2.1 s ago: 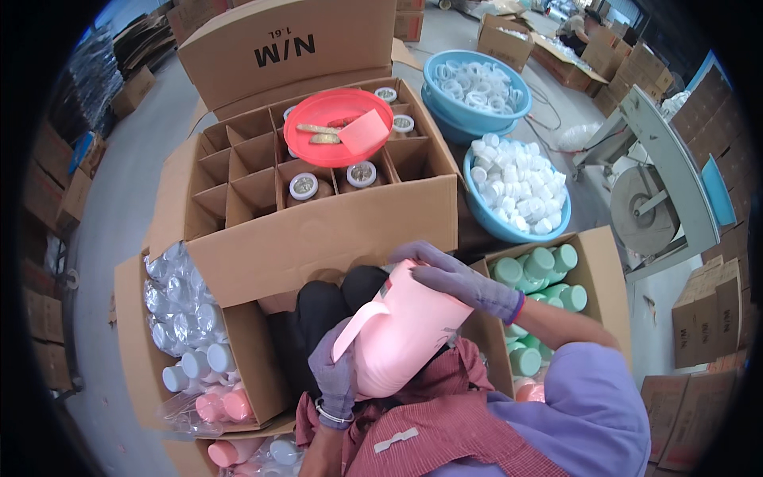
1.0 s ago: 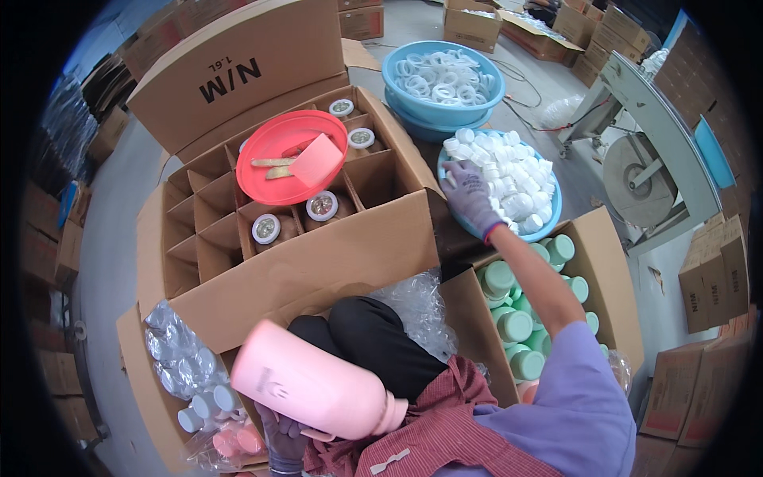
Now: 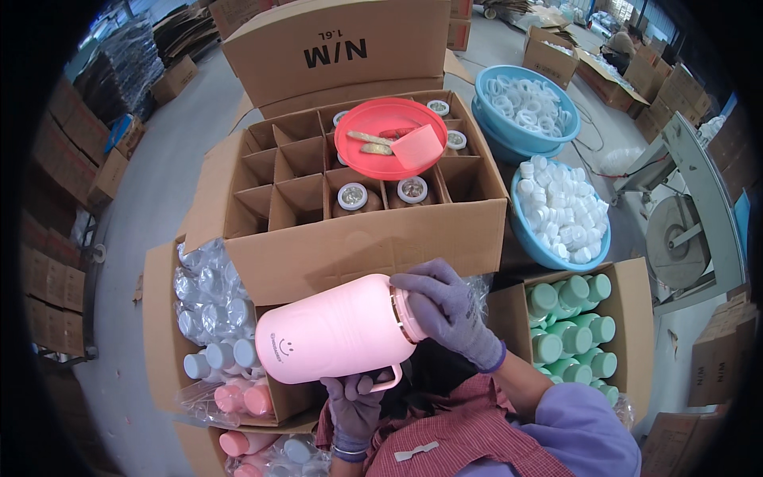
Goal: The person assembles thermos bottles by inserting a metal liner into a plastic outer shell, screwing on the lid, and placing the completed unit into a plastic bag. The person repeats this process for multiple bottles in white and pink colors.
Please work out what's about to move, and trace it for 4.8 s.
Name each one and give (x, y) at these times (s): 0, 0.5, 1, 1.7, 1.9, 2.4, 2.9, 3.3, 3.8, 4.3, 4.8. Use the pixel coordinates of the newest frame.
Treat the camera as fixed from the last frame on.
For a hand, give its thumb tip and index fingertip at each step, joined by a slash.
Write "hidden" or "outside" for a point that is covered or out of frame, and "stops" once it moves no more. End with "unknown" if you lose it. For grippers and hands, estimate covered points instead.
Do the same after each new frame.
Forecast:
pink thermos bottle: (337, 330) (325, 283) (308, 298) (313, 303) (414, 334) (401, 372) stops
white stopper: (440, 243) (379, 224) hidden hidden hidden hidden hidden hidden hidden hidden hidden
pink cup lid: (417, 148) (427, 145) (395, 242) (377, 199) (383, 235) (380, 322) stops
clear plastic bag: hidden hidden hidden hidden hidden hidden hidden (210, 313) (194, 211) (309, 185) (376, 273)
left hand: (315, 378)/(344, 360) (304, 338)/(317, 330) (319, 352)/(328, 337) (335, 351)/(336, 333) (371, 355)/(364, 326) (249, 318)/(239, 317) (223, 295)/(214, 289) (220, 323)/(220, 324) (112, 217)/(132, 167) (305, 244)/(304, 226) (341, 369)/(352, 365)
right hand: (411, 306)/(402, 275) (416, 165)/(445, 124) (385, 211)/(369, 216) (385, 200)/(364, 171) (385, 212)/(369, 228) (384, 318)/(362, 298) (333, 306)/(310, 289) (399, 282)/(385, 273) (207, 223)/(215, 223) (336, 237)/(343, 189) (436, 368)/(439, 351)

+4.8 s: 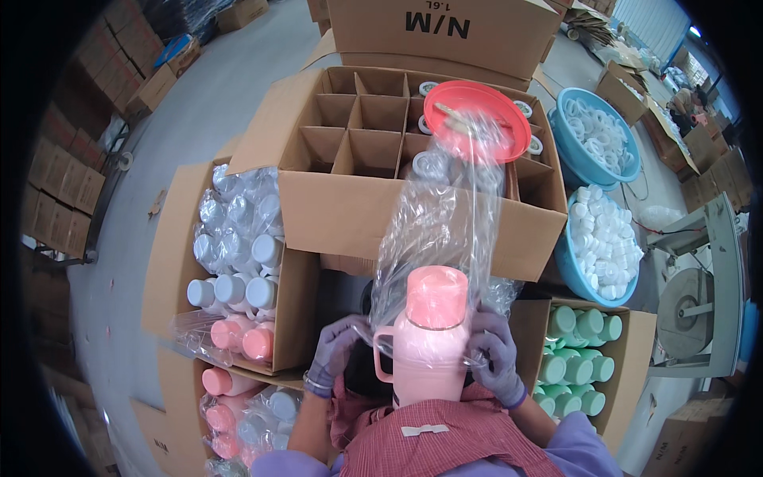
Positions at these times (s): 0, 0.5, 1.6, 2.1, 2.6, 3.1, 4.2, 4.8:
pink thermos bottle: (429, 360) (428, 355) (177, 333) (204, 317) (210, 319) stops
pink cup lid: (436, 296) (416, 292) (157, 368) (183, 308) (192, 320) stops
clear plastic bag: (438, 244) (430, 302) (164, 360) (188, 312) stops
white thermos shell: (215, 305) (215, 305) (215, 305) (215, 305) (234, 284) (190, 245) (424, 347) (431, 348)
pale blue cup lid: (200, 292) (200, 292) (200, 292) (200, 292) (219, 279) (245, 272) (508, 123) (508, 123)
left hand: (363, 333)/(374, 332) (377, 358)/(376, 342) (192, 352)/(194, 346) (212, 332)/(213, 334) (243, 289)/(249, 290) (236, 295)/(224, 286) (391, 278)/(411, 281) (353, 288)/(381, 270)
right hand: (463, 355)/(470, 339) (469, 411)/(469, 399) (360, 332)/(347, 319) (347, 340)/(338, 326) (343, 339)/(334, 324) (241, 332)/(220, 265) (446, 276)/(442, 230) (468, 307)/(464, 261)

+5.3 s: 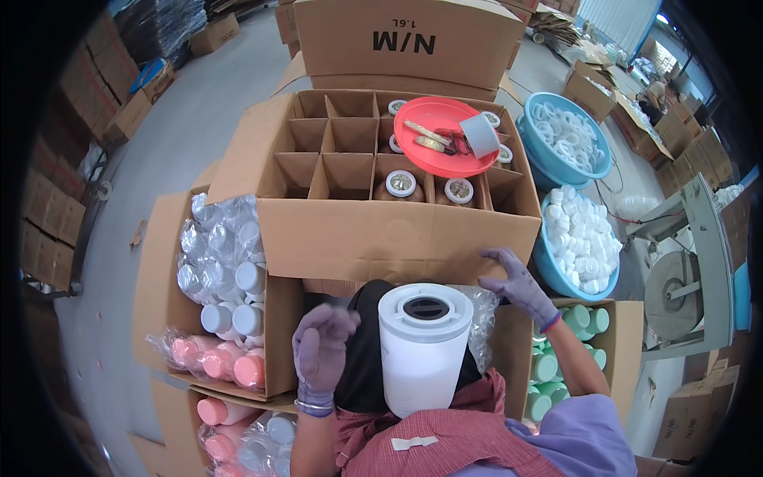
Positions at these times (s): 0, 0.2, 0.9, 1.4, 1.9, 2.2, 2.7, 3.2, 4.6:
white thermos shell: (423, 358) (419, 354) (412, 353) (412, 353) (412, 353) (412, 353) (412, 353) (419, 366) (448, 384)
grey thermos base with black center: (426, 311) (419, 310) (367, 239) (336, 229) (346, 246) (386, 225) (379, 183) (341, 314) (491, 358)
red round tray with tools: (446, 136) (446, 136) (446, 136) (439, 136) (334, 141) stops
shiny silver thermos liner: (458, 193) (458, 193) (458, 193) (458, 193) (458, 193) (452, 192) (462, 202) (423, 309) hidden
left hand: (327, 335)/(348, 300) (358, 328)/(366, 287) (365, 262)/(364, 244) (325, 250)/(326, 236) (338, 269)/(336, 256) (342, 234)/(369, 218) (414, 220)/(429, 198) (373, 322)/(377, 304) (425, 357)/(426, 341)
right hand: (468, 298)/(467, 255) (457, 322)/(442, 277) (400, 233)/(401, 204) (432, 182)/(426, 172) (380, 192)/(375, 170) (446, 207)/(447, 176) (438, 272)/(437, 222) (424, 315)/(414, 266) (481, 390)/(473, 344)

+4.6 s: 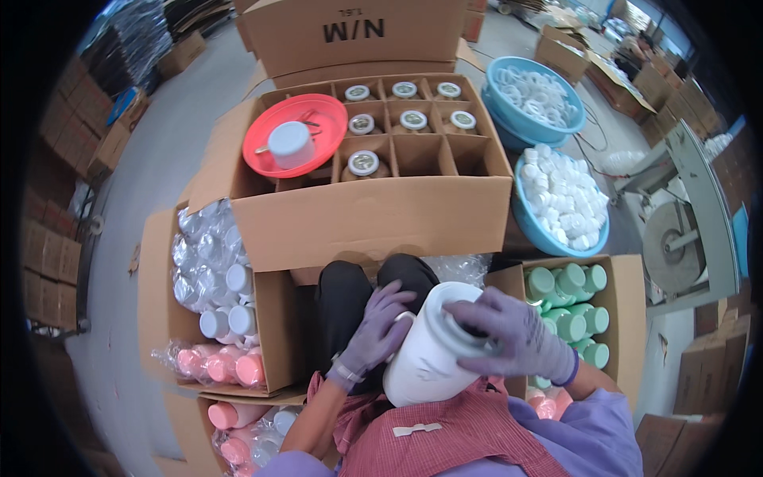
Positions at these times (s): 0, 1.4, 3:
white thermos shell: (432, 355) (443, 322) (329, 297)
left hand: (410, 332)/(409, 316) (388, 323)/(385, 311) (300, 341)/(312, 354)
right hand: (463, 359)/(448, 311) (458, 272)/(434, 248) (508, 201)/(519, 176)

